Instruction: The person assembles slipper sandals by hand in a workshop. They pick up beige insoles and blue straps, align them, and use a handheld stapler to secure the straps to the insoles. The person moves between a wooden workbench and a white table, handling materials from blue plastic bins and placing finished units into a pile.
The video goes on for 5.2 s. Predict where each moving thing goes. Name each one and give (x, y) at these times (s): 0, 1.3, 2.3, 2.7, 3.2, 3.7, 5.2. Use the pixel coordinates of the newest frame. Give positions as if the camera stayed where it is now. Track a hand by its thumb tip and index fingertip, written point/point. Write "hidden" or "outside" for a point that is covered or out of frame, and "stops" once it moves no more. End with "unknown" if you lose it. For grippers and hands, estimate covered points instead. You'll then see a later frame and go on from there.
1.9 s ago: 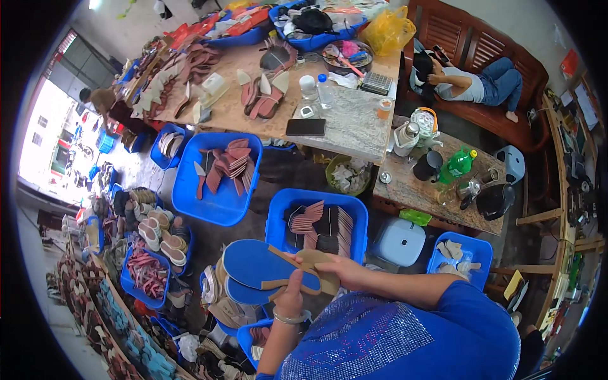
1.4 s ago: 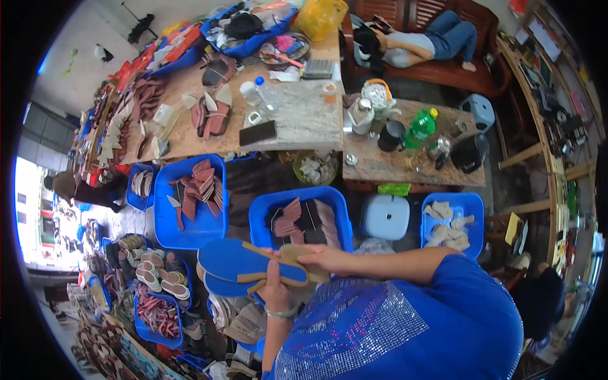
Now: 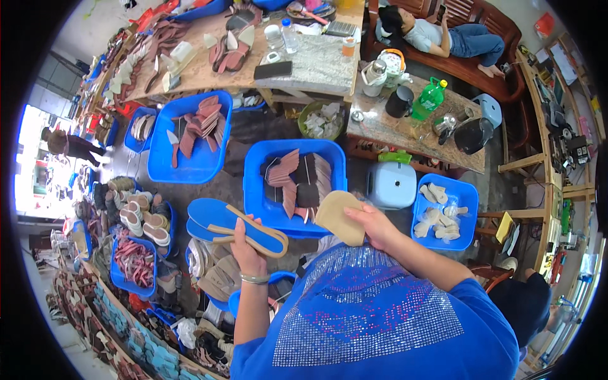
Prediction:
stack of blue insoles with tan trim: (236, 228) (280, 99) (320, 64) (314, 63) (309, 85) (298, 158) (256, 112)
beige slipper upper pieces: (341, 217) (326, 69) (329, 64) stops
left hand: (238, 221)/(249, 218) (303, 103)/(298, 101) (331, 56)/(312, 44) (320, 53)/(307, 46) (316, 84)/(306, 79) (312, 153)/(297, 157) (269, 114)/(278, 103)
right hand: (345, 210)/(338, 205) (327, 66)/(332, 58) (317, 73)/(312, 61) (313, 71)/(310, 62) (291, 33)/(290, 33) (270, 29)/(271, 28) (281, 96)/(276, 98)

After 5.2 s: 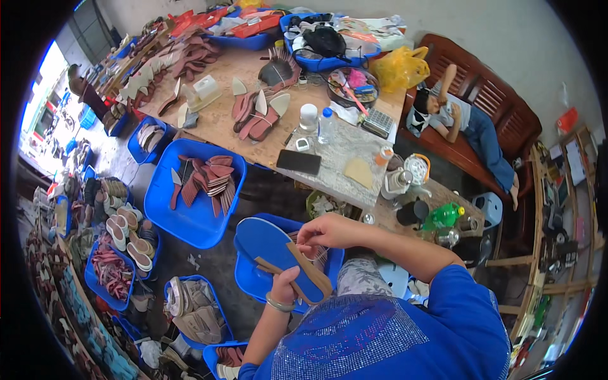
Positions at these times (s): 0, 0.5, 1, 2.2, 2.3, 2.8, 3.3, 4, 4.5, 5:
stack of blue insoles with tan trim: (280, 256) (240, 330) (234, 347) (277, 268) (277, 262) (288, 251) (309, 241) (348, 192) (314, 227) (274, 279)
thin rubber band: (306, 249) (289, 300) (273, 346) (306, 274) (306, 260) (316, 242) hidden hidden hidden hidden
left hand: (295, 269)/(304, 248) (246, 329)/(248, 310) (254, 339)/(247, 324) (306, 270)/(288, 252) (316, 267)/(289, 245) (330, 248)/(312, 229) (350, 239)/(330, 213) (336, 249)/(309, 225) (342, 245)/(314, 223) (303, 292)/(290, 287)
right hand: (310, 243)/(303, 239) (305, 315)/(297, 328) (297, 359)/(277, 347) (315, 299)/(300, 256) (315, 289)/(299, 255) (325, 267)/(303, 238) (334, 257)/(315, 230) (337, 198)/(338, 174) (327, 239)/(315, 216) (354, 168)/(352, 159)

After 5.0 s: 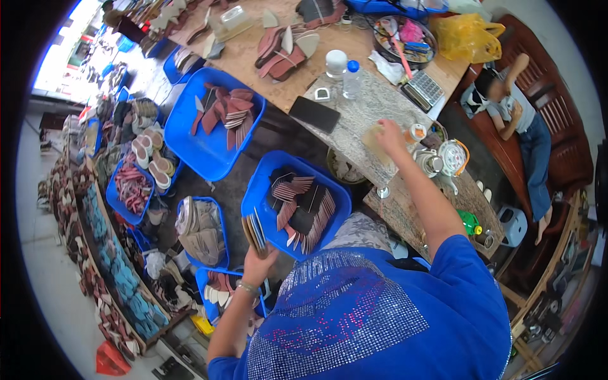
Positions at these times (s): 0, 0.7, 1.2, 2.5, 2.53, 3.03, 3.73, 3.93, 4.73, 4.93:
stack of blue insoles with tan trim: (255, 234) (273, 312) (257, 309) (228, 293) (227, 292) (204, 255) (185, 265) (174, 256) (155, 195) (151, 181)
beige slipper upper pieces: (375, 142) (383, 140) (352, 235) (359, 259) (362, 260) (333, 253) (167, 240) (152, 233) (132, 166) (149, 147)
left hand: (277, 255)/(268, 245) (283, 327)/(273, 328) (267, 323)/(260, 321) (237, 309)/(225, 306) (235, 306)/(223, 303) (208, 271)/(200, 267) (188, 276)/(189, 278) (177, 266)/(179, 267) (159, 202)/(160, 201) (151, 191)/(151, 190)
right hand: (379, 134)/(381, 123) (384, 136)/(390, 126) (351, 235)/(350, 225) (357, 260)/(356, 252) (360, 259)/(360, 252) (333, 253)/(333, 246) (165, 238)/(164, 233) (150, 235)/(150, 229) (133, 172)/(133, 170) (148, 148)/(150, 141)

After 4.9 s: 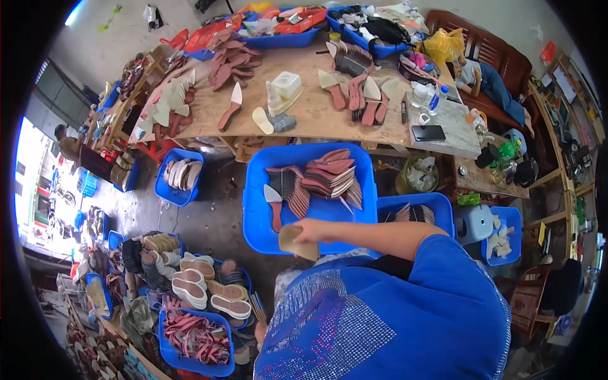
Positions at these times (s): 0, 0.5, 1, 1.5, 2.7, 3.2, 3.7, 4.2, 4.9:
stack of blue insoles with tan trim: (258, 309) (243, 319) (217, 342) (180, 285) (133, 227) (95, 203) (82, 197) (78, 186) (72, 193)
beige slipper upper pieces: (297, 242) (257, 216) (175, 231) (146, 217) (112, 177) (93, 178) (82, 194) (79, 182) (71, 183)
thin rubber band: hidden hidden hidden hidden hidden (98, 203) hidden hidden (72, 191)
left hand: (268, 320)/(264, 319) (254, 330)/(251, 330) (228, 348)/(233, 351) (188, 294)/(188, 295) (135, 226)/(138, 227) (95, 202)/(98, 201) (79, 204)/(86, 195) (74, 192)/(80, 184) (70, 193)/(73, 191)
right hand: (295, 246)/(285, 239) (255, 218)/(257, 215) (178, 233)/(175, 225) (148, 217)/(146, 211) (113, 172)/(114, 175) (93, 176)/(94, 177) (81, 190)/(82, 193) (78, 180)/(80, 182) (70, 181)/(71, 182)

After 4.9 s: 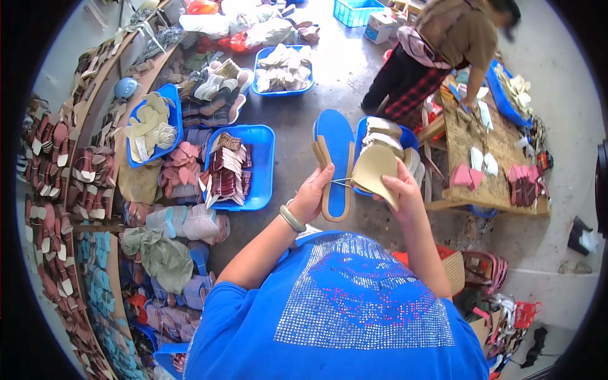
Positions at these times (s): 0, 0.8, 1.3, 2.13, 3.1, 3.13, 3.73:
stack of blue insoles with tan trim: (334, 163) (262, 78) (286, 22) outside outside outside outside
beige slipper upper pieces: (376, 173) (286, 107) (310, 41) (345, 13) outside outside outside
thin rubber band: (340, 182) (279, 92) (298, 33) hidden outside outside outside
left hand: (330, 164)/(344, 162) (269, 88)/(270, 87) (296, 36)/(294, 32) (338, 1)/outside outside outside outside
right hand: (387, 177)/(382, 156) (286, 103)/(284, 102) (309, 39)/(305, 39) (347, 11)/(345, 11) outside outside outside

